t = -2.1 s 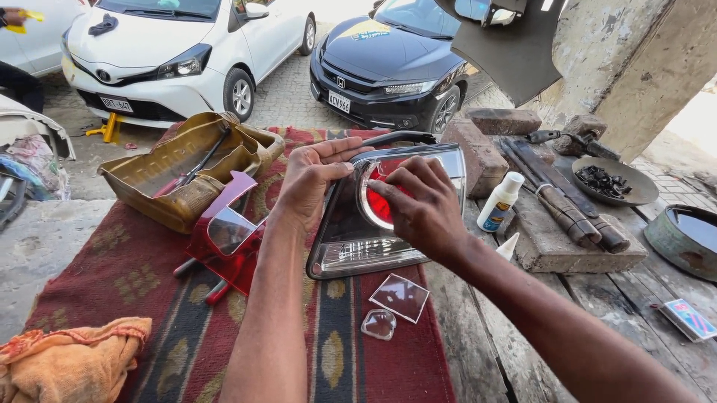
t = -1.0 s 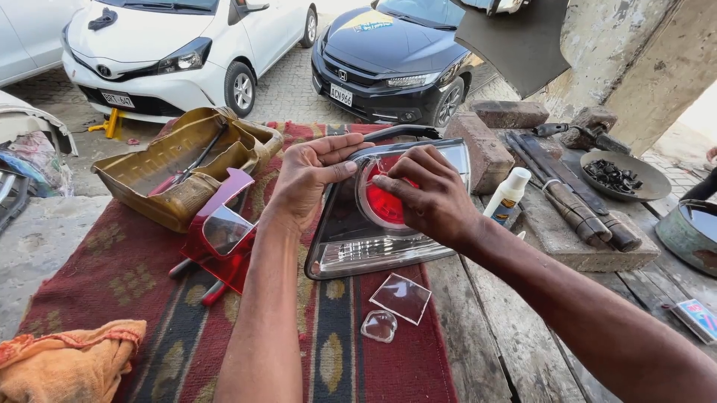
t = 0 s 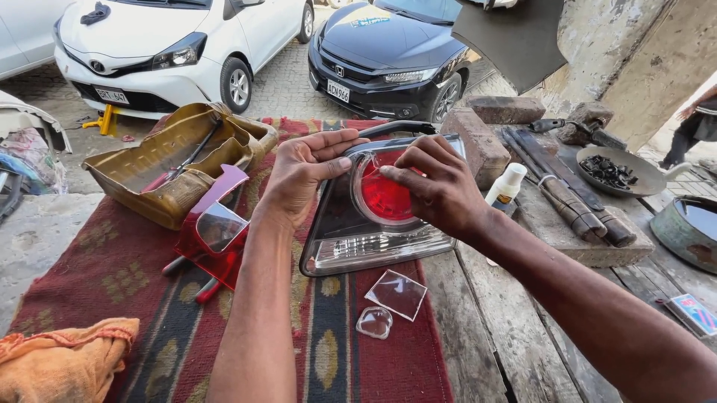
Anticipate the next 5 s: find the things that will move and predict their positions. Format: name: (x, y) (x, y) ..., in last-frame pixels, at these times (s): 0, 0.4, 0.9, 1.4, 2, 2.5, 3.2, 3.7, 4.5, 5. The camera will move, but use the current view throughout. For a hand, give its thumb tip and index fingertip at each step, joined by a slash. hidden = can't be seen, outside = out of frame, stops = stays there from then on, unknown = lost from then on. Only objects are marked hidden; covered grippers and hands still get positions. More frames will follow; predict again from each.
right hand: (411, 169)/(386, 176) (418, 163)/(393, 173) (403, 137)/(388, 148) (374, 141)/(360, 152) (370, 141)/(356, 154) (369, 139)/(356, 154) (379, 135)/(370, 151) (370, 137)/(361, 155) stops

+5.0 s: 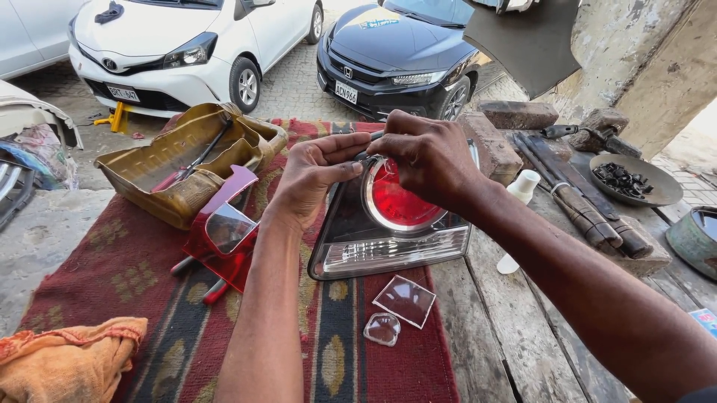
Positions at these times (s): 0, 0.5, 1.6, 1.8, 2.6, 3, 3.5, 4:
small snap-off cutter blade: hidden hidden hidden hidden hidden (426, 160) (399, 155) (396, 156)
left hand: (364, 170)/(366, 134) (364, 169)/(366, 133) (364, 171)/(367, 135) (364, 172)/(367, 135) (364, 171)/(368, 134) (373, 167)/(372, 133) (381, 167)/(382, 135) (382, 167)/(383, 136)
right hand: (379, 141)/(376, 158) (382, 141)/(376, 160) (383, 142)/(378, 158) (387, 143)/(381, 159) (401, 141)/(391, 154) (407, 140)/(397, 142) (404, 164)/(396, 139) (400, 165)/(392, 141)

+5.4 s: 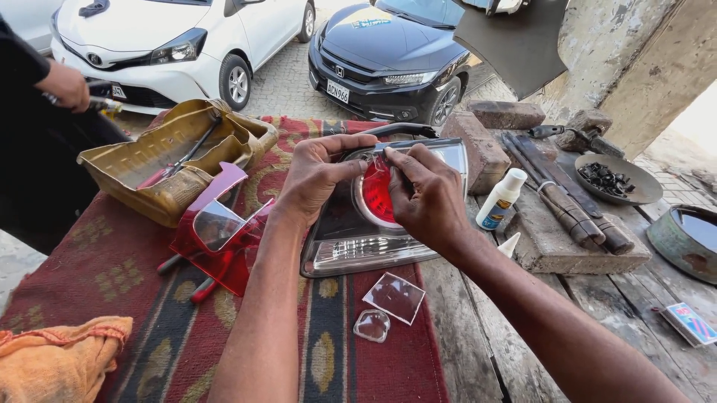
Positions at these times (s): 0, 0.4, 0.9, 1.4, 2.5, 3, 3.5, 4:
small snap-off cutter blade: (388, 160) (394, 174) (418, 152) (389, 142) hidden hidden hidden hidden
left hand: (372, 166)/(373, 135) (371, 167)/(373, 136) (372, 174)/(372, 134) (363, 173)/(353, 148) (373, 160)/(368, 135) stops
right hand: (394, 168)/(383, 150) (398, 176)/(384, 162) (416, 154)/(412, 134) (375, 136)/(364, 127) (386, 131)/(358, 139) stops

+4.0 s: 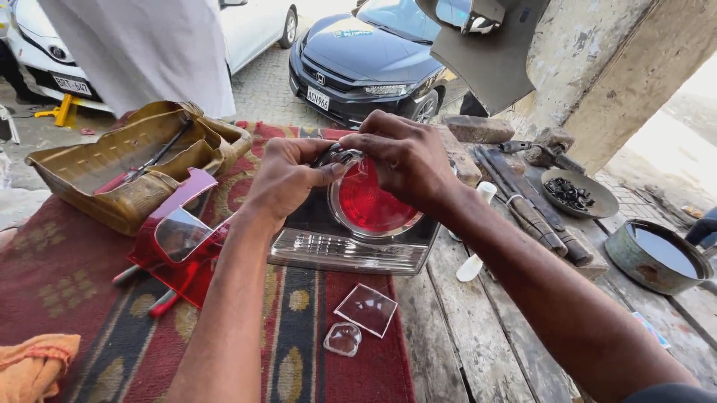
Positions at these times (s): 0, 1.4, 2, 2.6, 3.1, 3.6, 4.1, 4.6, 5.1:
right hand: (365, 139)/(341, 147) (373, 142)/(351, 153) (381, 139)/(353, 147) (369, 142)/(349, 151) (370, 145)/(347, 151) (373, 145)/(354, 153) (380, 145)/(358, 151) (392, 146)/(369, 154) (384, 145)/(374, 156)

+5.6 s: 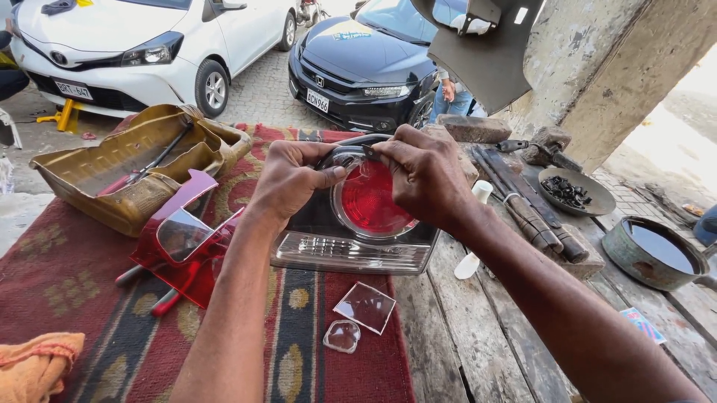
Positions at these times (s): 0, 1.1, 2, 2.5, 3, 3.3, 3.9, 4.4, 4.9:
car tail light with round red lens: (362, 215) (363, 215) (366, 217) (340, 198) stops
small snap-off cutter blade: hidden hidden hidden (365, 129) (360, 136) (359, 140) (358, 145) hidden hidden
left hand: (352, 171)/(349, 146) (355, 170)/(350, 146) (356, 173)/(352, 149) (357, 154)/(344, 128) (363, 158)/(350, 127) (355, 167)/(353, 129) (344, 169)/(351, 130) (351, 172)/(355, 133) (354, 173)/(355, 133)
right hand: (379, 149)/(372, 157) (363, 137)/(346, 153) (370, 137)/(355, 154) (363, 136)/(358, 121) (360, 140)/(354, 120) (355, 145)/(350, 124) (357, 148)/(348, 125) (356, 153)/(346, 129) (359, 159)/(349, 138)

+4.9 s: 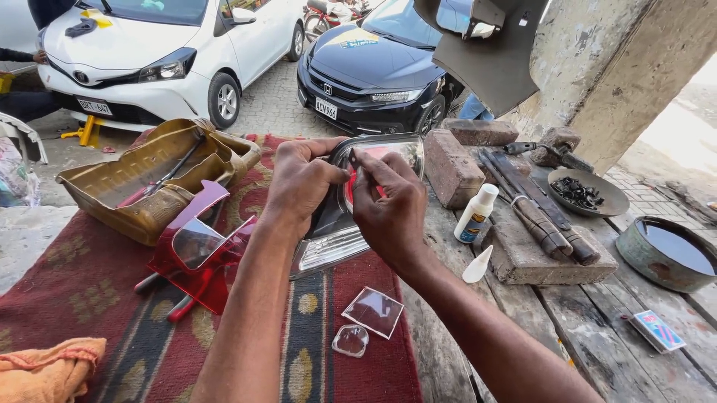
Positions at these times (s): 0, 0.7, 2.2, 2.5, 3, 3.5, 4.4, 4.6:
car tail light with round red lens: (347, 208) (346, 205) (359, 207) (360, 207) (360, 208) (372, 209) (369, 203) (368, 204)
long dark flat metal file: (530, 188) (530, 188) hidden (522, 185) (523, 180) (515, 152) (364, 185) (364, 192)
left hand: (358, 181)/(359, 141) (350, 180)/(351, 141) (335, 161)/(328, 153) (327, 157)/(328, 157) (343, 209)/(340, 163) (365, 209)/(354, 169) (352, 202)/(343, 156) (342, 199)/(344, 167)
right hand: (363, 167)/(352, 147) (357, 142)/(348, 146) (493, 147)/(491, 152) (530, 194)/(540, 200) (529, 182)/(531, 186) (523, 168)/(524, 175) (406, 248)/(392, 210) (402, 253)/(397, 212)

